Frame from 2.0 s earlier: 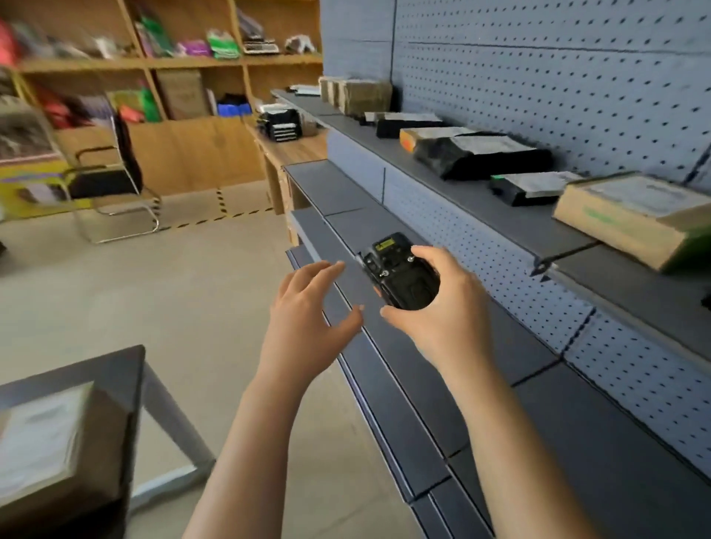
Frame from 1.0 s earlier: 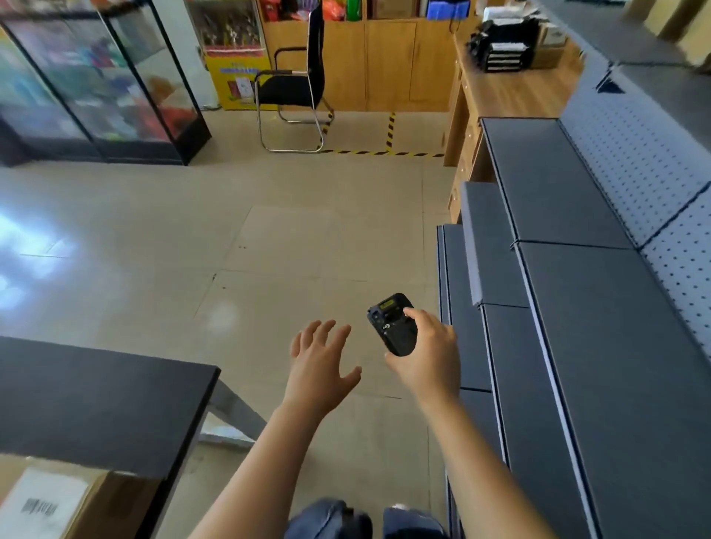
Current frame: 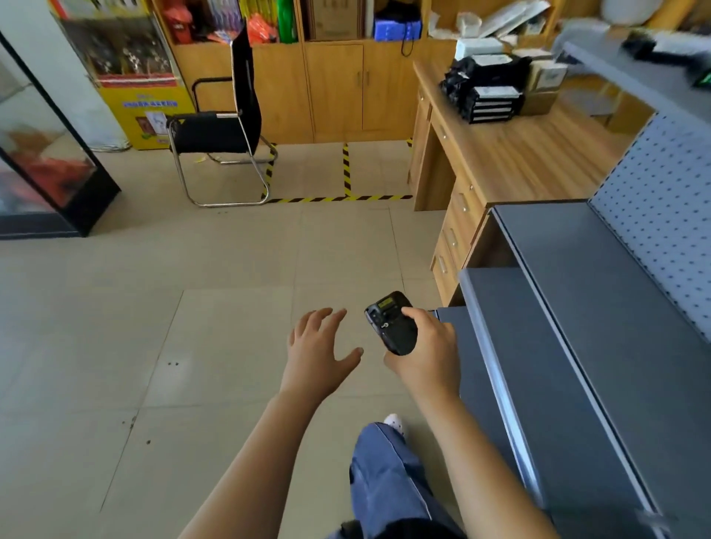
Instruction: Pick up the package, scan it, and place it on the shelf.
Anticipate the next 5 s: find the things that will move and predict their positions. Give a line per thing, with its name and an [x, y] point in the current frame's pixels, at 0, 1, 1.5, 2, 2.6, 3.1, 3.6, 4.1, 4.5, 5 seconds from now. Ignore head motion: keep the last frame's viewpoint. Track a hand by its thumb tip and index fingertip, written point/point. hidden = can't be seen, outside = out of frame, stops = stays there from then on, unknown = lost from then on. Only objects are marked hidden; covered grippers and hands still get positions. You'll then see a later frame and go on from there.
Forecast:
black handheld scanner: [392, 322] [410, 108] [439, 76] [480, 51] [495, 41] [496, 39] [524, 46] [530, 119] [515, 149] [526, 140]
white box with shipping label: [479, 48] [479, 48] [479, 48] [479, 48] [479, 48] [488, 33] [522, 31] [526, 103] [505, 140] [525, 115]
left hand: [360, 343]/[341, 302] [394, 115]/[385, 100] [427, 77]/[424, 63] [463, 54]/[463, 41] [480, 49]/[485, 35] [480, 44]/[491, 28] [509, 47]/[528, 25] [512, 114]/[530, 98] [489, 152]/[510, 133] [511, 121]/[526, 116]
right hand: [389, 351]/[404, 308] [401, 122]/[420, 100] [428, 87]/[446, 72] [470, 61]/[489, 47] [484, 48]/[505, 36] [484, 46]/[504, 35] [508, 55]/[534, 43] [512, 122]/[539, 120] [499, 148]/[524, 152] [511, 140]/[535, 142]

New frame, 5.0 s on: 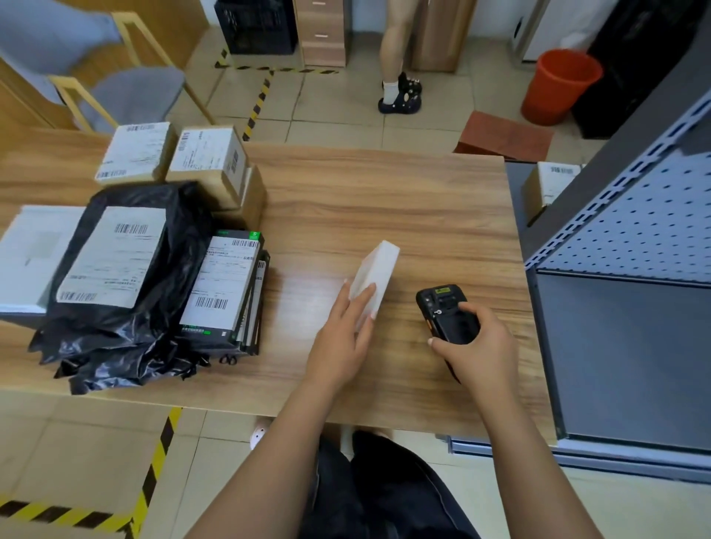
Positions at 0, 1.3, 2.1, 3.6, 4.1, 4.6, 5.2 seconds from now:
black handheld scanner: [448, 317] [446, 261] [443, 363] outside hidden hidden hidden
white box with shipping label: [372, 282] [344, 265] [379, 304] outside outside hidden hidden
left hand: [373, 314]/[375, 283] [332, 305]/[316, 234] [367, 364]/[345, 278] outside outside unknown
right hand: [431, 341]/[458, 305] [454, 266]/[426, 233] [413, 384]/[473, 357] outside unknown

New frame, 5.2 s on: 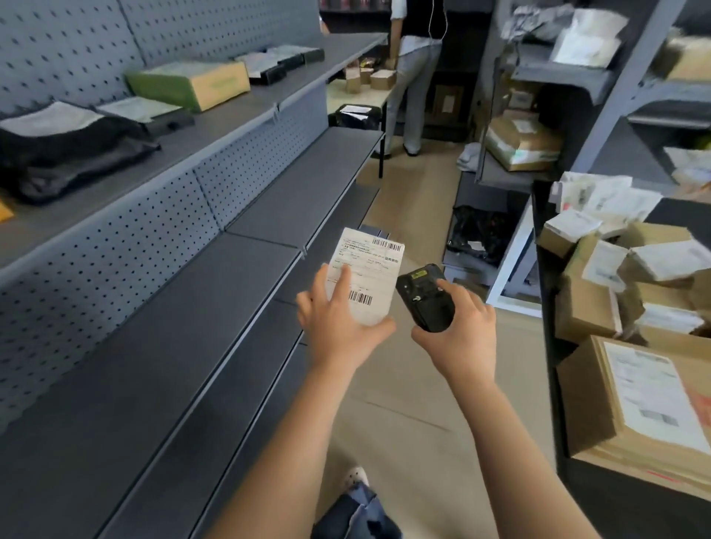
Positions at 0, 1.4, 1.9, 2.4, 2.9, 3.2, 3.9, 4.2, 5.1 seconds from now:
black handheld scanner: [427, 297] [414, 69] [358, 23] [335, 20] [333, 29] [344, 57] [355, 217] [333, 317] outside
white box with shipping label: [364, 276] [387, 59] [338, 9] [328, 28] [342, 17] hidden hidden hidden hidden
left hand: [390, 320]/[348, 263] [404, 77]/[376, 56] [355, 28]/[323, 9] [330, 29]/[305, 29] [343, 36]/[326, 31] [365, 72]/[355, 67] [395, 231]/[403, 238] [374, 323]/[386, 348] unknown
right hand: [420, 328]/[442, 280] [413, 86]/[419, 61] [358, 39]/[359, 14] [339, 34]/[332, 10] [343, 45]/[325, 18] [359, 75]/[334, 44] [373, 225]/[337, 209] [350, 314]/[312, 315] outside

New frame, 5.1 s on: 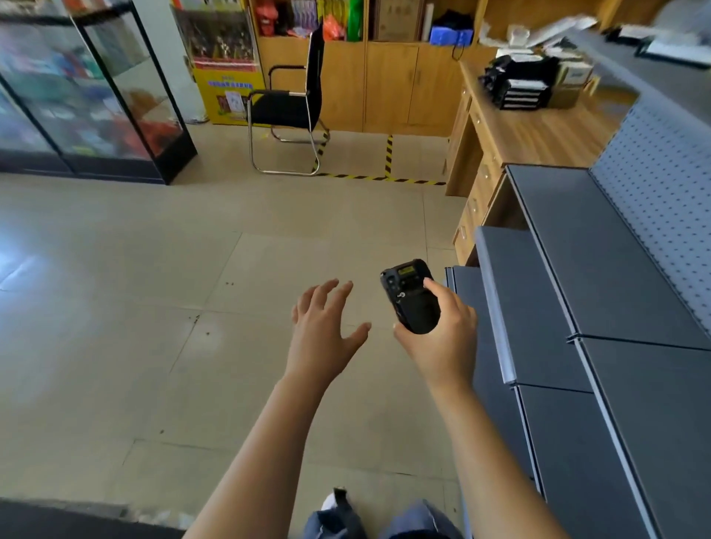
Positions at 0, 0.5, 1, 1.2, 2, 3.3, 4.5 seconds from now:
black handheld scanner: [411, 296] [411, 181] [428, 130] [427, 107] [462, 53] [527, 43] [547, 89]
white box with shipping label: [514, 52] [514, 52] [514, 52] [514, 52] [514, 52] [514, 49] [548, 78]
left hand: [368, 319]/[347, 277] [386, 196]/[372, 171] [408, 138]/[398, 120] [407, 115]/[400, 99] [447, 55]/[446, 43] [509, 57]/[515, 49] [534, 84]/[547, 79]
right hand: [396, 322]/[427, 280] [401, 198]/[421, 171] [420, 142]/[437, 121] [418, 119]/[435, 101] [451, 62]/[469, 48] [516, 49]/[535, 40] [534, 93]/[556, 87]

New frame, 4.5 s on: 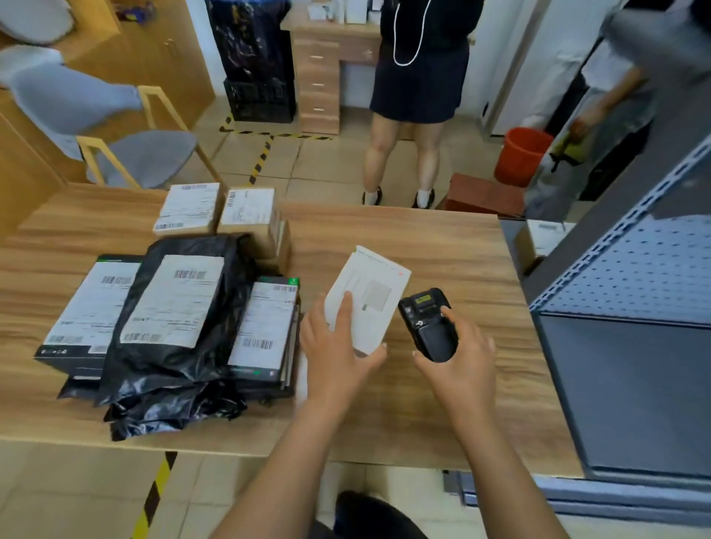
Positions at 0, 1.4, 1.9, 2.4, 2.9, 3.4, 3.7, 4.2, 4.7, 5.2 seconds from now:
black handheld scanner: [429, 325] [426, 349] [429, 336] [450, 311] [452, 340] outside outside outside hidden hidden
white box with shipping label: [366, 300] [351, 322] [358, 317] [371, 311] [378, 316] [507, 453] outside outside outside outside
left hand: [386, 342]/[344, 295] [376, 363]/[323, 317] [373, 356]/[347, 311] [350, 347]/[365, 296] [396, 361]/[368, 305] [494, 521]/[502, 429] outside outside outside outside
right hand: [417, 352]/[443, 308] [412, 372]/[437, 337] [428, 364]/[441, 320] [459, 318]/[437, 288] [441, 365]/[467, 328] outside outside outside unknown

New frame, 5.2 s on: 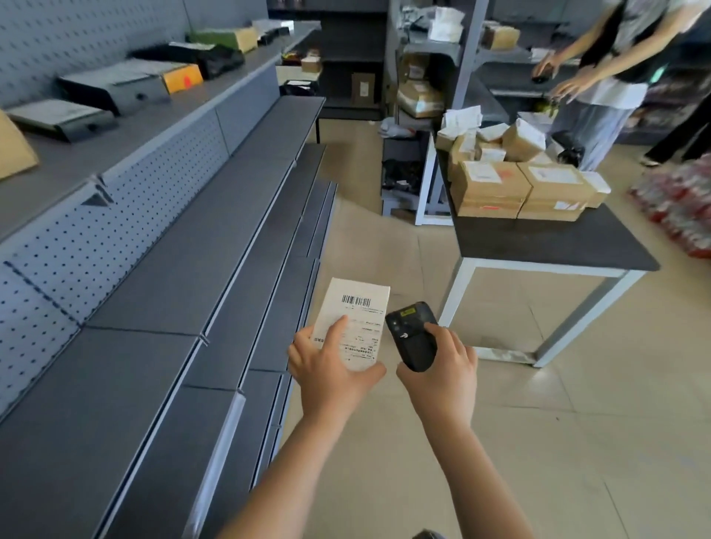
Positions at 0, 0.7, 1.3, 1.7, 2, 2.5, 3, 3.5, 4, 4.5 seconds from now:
black handheld scanner: [413, 336] [404, 170] [378, 108] [370, 90] [372, 75] [365, 51] [334, 12] [302, 7] [292, 6] [296, 3]
white box with shipping label: [351, 323] [367, 167] [351, 102] [346, 82] [352, 67] [347, 45] [319, 3] outside [298, 9] [306, 4]
left hand: [380, 364]/[346, 316] [392, 182]/[363, 164] [368, 112]/[347, 101] [361, 92]/[342, 81] [366, 77]/[349, 66] [360, 56]/[344, 44] [332, 15]/[313, 3] [305, 8]/outside [295, 12]/[281, 11] [301, 15]/[292, 8]
right hand: [410, 363]/[429, 324] [404, 184]/[412, 163] [377, 119]/[383, 103] [368, 98]/[375, 85] [371, 83]/[376, 71] [364, 60]/[368, 48] [332, 21]/[336, 8] [302, 15]/[300, 2] [296, 15]/[290, 2] [302, 14]/outside

